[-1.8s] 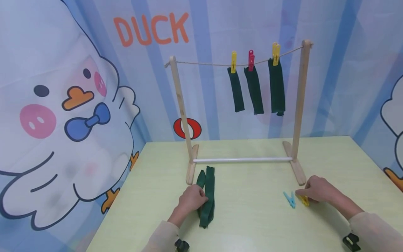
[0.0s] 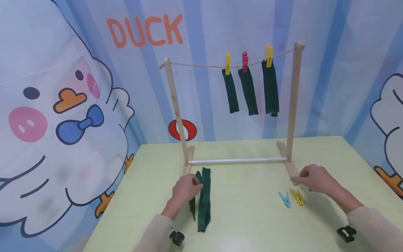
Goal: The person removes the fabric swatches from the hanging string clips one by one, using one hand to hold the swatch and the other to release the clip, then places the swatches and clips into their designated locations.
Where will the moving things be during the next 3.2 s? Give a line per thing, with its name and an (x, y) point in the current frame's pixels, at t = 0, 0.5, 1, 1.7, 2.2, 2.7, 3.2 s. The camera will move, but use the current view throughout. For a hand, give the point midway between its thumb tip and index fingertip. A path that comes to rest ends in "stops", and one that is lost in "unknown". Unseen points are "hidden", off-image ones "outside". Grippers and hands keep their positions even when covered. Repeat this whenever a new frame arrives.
left hand: (200, 180) (204, 156) (209, 140) (218, 120) (222, 114) (226, 109) (228, 105)
right hand: (287, 177) (279, 150) (264, 126) (252, 92) (246, 82) (236, 66) (227, 62)

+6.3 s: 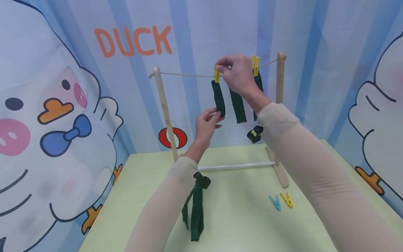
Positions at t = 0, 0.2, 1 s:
dark green fabric swatch: hidden (218, 99) (213, 112)

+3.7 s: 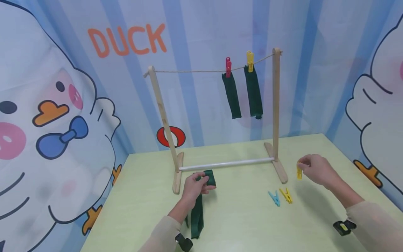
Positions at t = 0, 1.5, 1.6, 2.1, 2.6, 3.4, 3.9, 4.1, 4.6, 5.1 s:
dark green fabric swatch: (210, 177) (208, 198) (208, 197) (206, 197) (207, 197) (207, 199) stops
yellow clothespin: (299, 172) (301, 198) (301, 198) (301, 199) (300, 200) (299, 198) stops
left hand: (207, 171) (204, 196) (203, 196) (203, 194) (205, 194) (204, 195) (203, 196) (203, 196) (204, 191) (203, 181)
right hand: (289, 161) (291, 184) (291, 184) (290, 186) (288, 188) (287, 187) (287, 186) (287, 186) (289, 182) (288, 173)

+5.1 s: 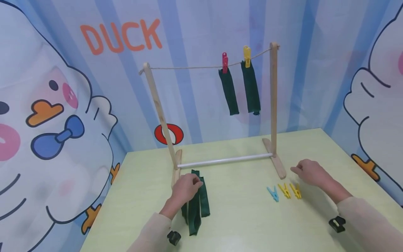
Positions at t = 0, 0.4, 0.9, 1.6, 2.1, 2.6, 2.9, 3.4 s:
left hand: (201, 179) (203, 171) (210, 147) (216, 130) (221, 125) (223, 115) (225, 110) (227, 104)
right hand: (287, 169) (285, 155) (275, 133) (256, 114) (246, 102) (235, 79) (230, 70) (225, 60)

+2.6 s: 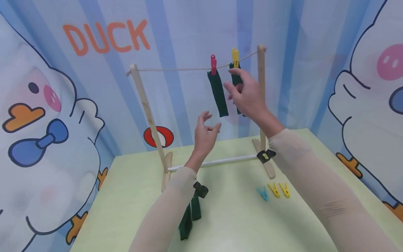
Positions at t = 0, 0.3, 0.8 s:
left hand: (213, 117) (215, 111) (217, 106)
right hand: (224, 81) (219, 72) (214, 62)

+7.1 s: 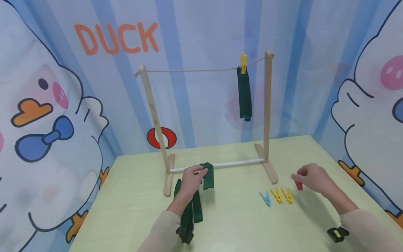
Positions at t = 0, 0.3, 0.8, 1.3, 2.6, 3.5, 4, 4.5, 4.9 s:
dark green fabric swatch: (208, 174) (209, 183) (207, 195) (207, 199) stops
red clothespin: (298, 183) (302, 196) (303, 200) (302, 200) stops
left hand: (206, 164) (207, 174) (206, 184) (203, 187) (203, 188) (204, 185) (210, 160) (215, 140) (222, 126)
right hand: (286, 174) (292, 188) (292, 189) (291, 190) (290, 190) (291, 187) (287, 161) (276, 134) (268, 112)

